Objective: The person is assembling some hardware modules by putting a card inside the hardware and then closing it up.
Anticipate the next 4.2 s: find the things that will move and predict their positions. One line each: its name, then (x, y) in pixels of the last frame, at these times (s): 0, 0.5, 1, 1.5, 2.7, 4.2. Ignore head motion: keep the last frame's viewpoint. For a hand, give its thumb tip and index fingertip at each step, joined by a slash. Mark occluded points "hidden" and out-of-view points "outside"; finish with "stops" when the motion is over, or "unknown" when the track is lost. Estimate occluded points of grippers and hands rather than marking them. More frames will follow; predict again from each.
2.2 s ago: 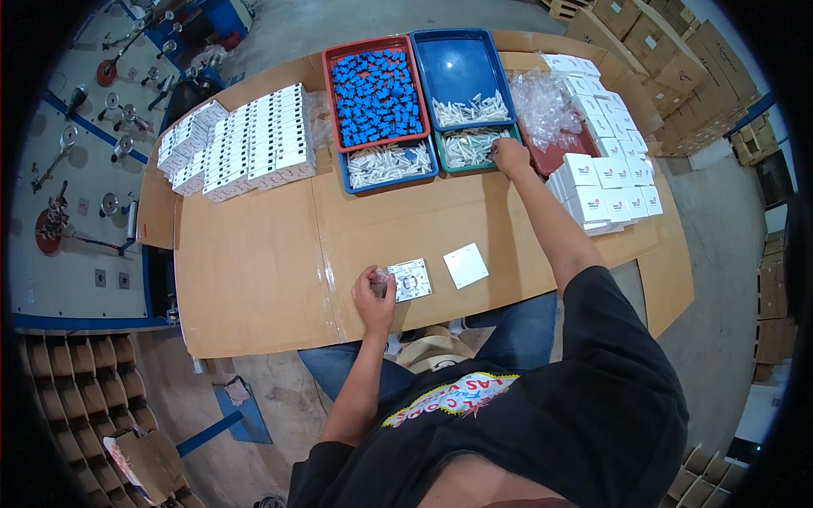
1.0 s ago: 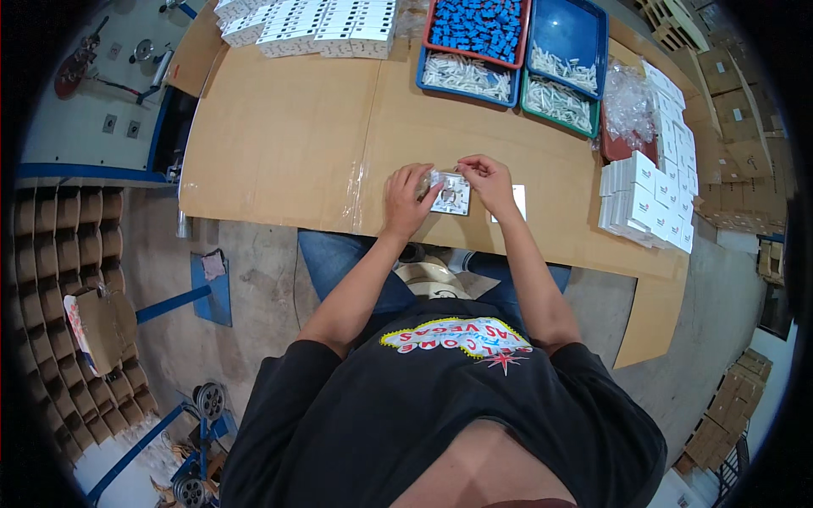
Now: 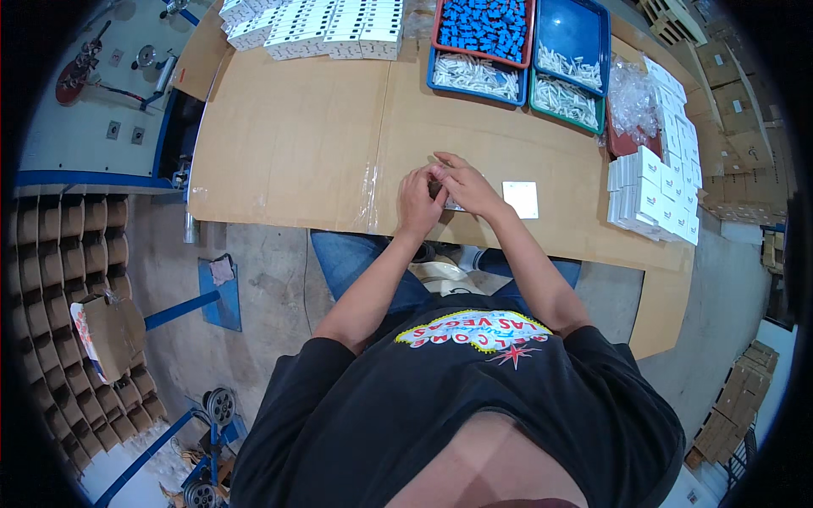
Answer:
small clear plastic bag: (434, 185) (433, 185) (432, 186) (433, 183) (451, 198) (473, 207)
white plastic wall plug: hidden hidden hidden (507, 78) (474, 150) (469, 220)
left hand: (445, 186)/(437, 166) (444, 186)/(435, 167) (440, 186)/(436, 168) (448, 183)/(434, 170) (435, 178)/(460, 174) (470, 183)/(486, 191)
right hand: (437, 170)/(432, 171) (435, 169)/(432, 175) (428, 173)/(433, 179) (511, 88)/(508, 83) (485, 153)/(482, 144) (476, 192)/(473, 206)

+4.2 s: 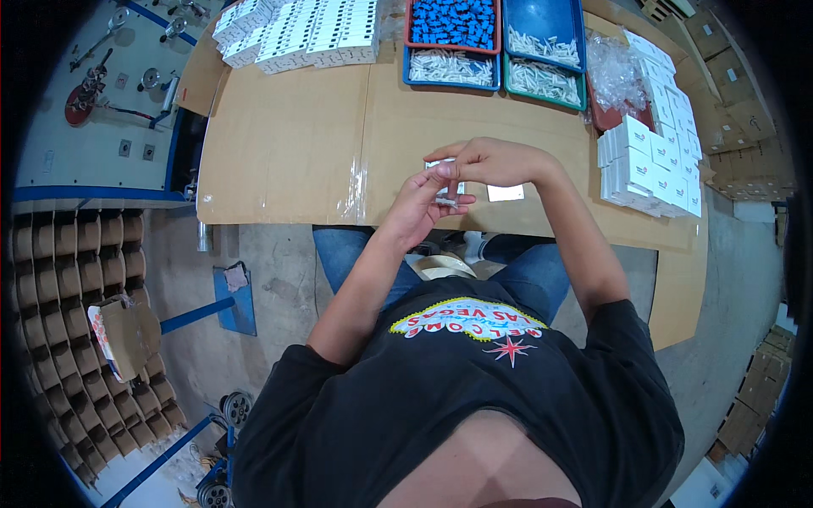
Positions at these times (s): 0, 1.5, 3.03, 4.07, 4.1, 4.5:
small clear plastic bag: (446, 188) (426, 211) (462, 198) (438, 204) (440, 204) (448, 187)
white plastic wall plug: (445, 202) (422, 223) hidden hidden hidden hidden
left hand: (440, 165)/(460, 172) (414, 193)/(436, 197) (455, 177)/(476, 182) (428, 193)/(446, 194) (428, 192)/(446, 192) (432, 174)/(455, 175)
right hand: (441, 171)/(446, 187) (547, 53)/(548, 51) (458, 180)/(451, 191) (555, 84)/(555, 79) (556, 82)/(556, 78) (539, 107)/(531, 99)

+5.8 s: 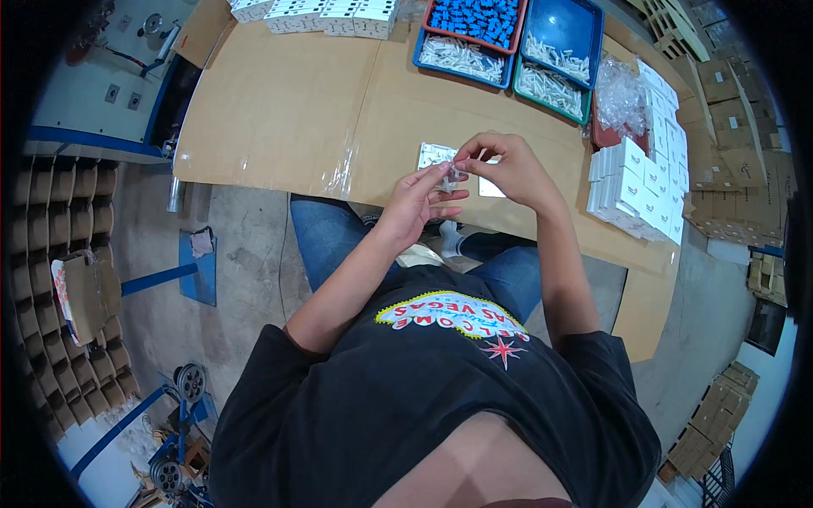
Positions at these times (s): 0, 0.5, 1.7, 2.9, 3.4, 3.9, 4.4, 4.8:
small clear plastic bag: (451, 177) (452, 176) (448, 183) (407, 179) (435, 166) (430, 177) stops
small white fastener: hidden hidden hidden (480, 55) (483, 140) (434, 163) hidden hidden
left hand: (441, 165)/(457, 167) (442, 167)/(459, 169) (438, 163)/(461, 178) (397, 167)/(421, 164) (419, 152)/(447, 154) (418, 161)/(441, 162) (428, 164)/(447, 167) (437, 168)/(440, 167)
right hand: (465, 164)/(462, 157) (456, 160)/(449, 165) (465, 179)/(463, 175) (485, 63)/(487, 62) (484, 145)/(475, 136) (445, 164)/(443, 157) (455, 177)/(449, 169) (457, 178)/(459, 171)

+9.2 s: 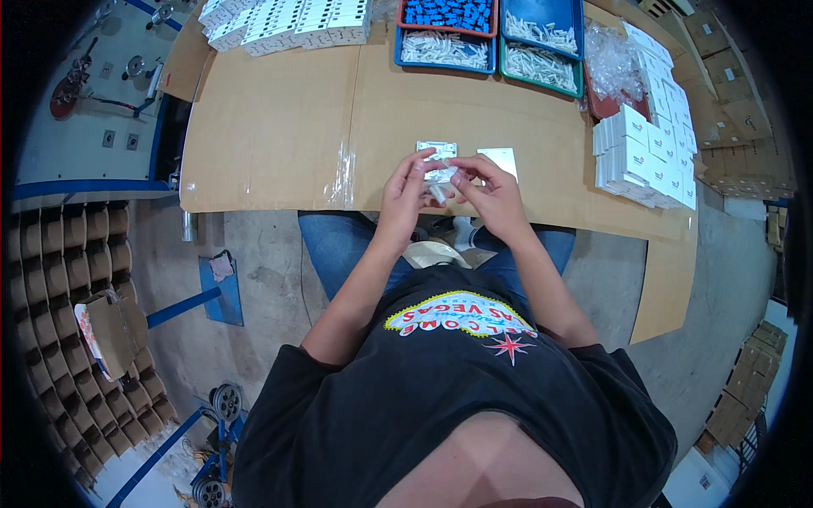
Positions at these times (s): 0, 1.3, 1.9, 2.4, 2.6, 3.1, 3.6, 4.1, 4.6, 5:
white square module cover: (498, 165) (498, 165) (498, 165) (498, 165) (498, 165) (498, 165) (498, 165) (497, 167) (497, 167) (518, 158)
small clear plastic bag: (441, 185) (437, 186) (438, 163) (442, 155) (443, 153) (442, 157) (440, 155) (442, 157) (442, 157) (434, 163)
left hand: (424, 162)/(440, 161) (438, 192)/(435, 173) (431, 164)/(428, 159) (433, 162)/(433, 157) (434, 159)/(433, 154) (433, 160)/(431, 153) (431, 159)/(424, 141) (444, 176)/(415, 147) (452, 180)/(415, 151) (415, 176)/(403, 151)
right hand: (454, 180)/(450, 171) (450, 197)/(445, 189) (444, 164)/(447, 159) (450, 154)/(451, 150) (452, 153)/(452, 150) (456, 162)/(455, 158) (456, 165)/(451, 158) (490, 164)/(500, 152) (496, 169)/(512, 160) (524, 149)/(511, 140)

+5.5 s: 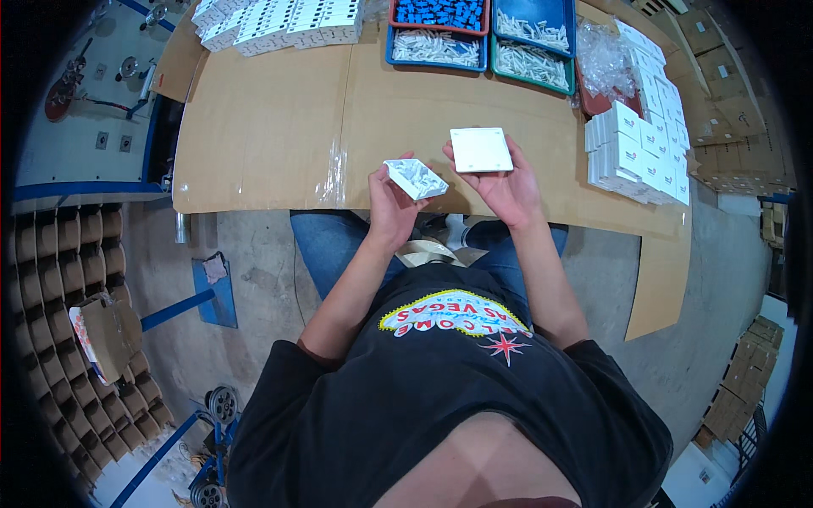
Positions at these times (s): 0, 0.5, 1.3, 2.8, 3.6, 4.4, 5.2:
white square module base: (415, 179) (419, 183) (424, 189) (424, 185) (452, 190) (444, 205) (441, 202)
white square module cover: (481, 150) (476, 156) (429, 181) (427, 178) (454, 178) (448, 200) (443, 197)
left hand: (382, 164)/(411, 152) (388, 160)/(420, 150) (398, 166)/(426, 144) (397, 166)/(421, 143) (438, 188)/(419, 142) (422, 180)/(454, 183) (416, 169)/(439, 176)
right hand: (508, 136)/(470, 125) (488, 140)/(468, 133) (415, 197)/(434, 158) (423, 195)/(432, 156) (453, 198)/(461, 148) (451, 199)/(450, 168) (434, 228)/(440, 175)

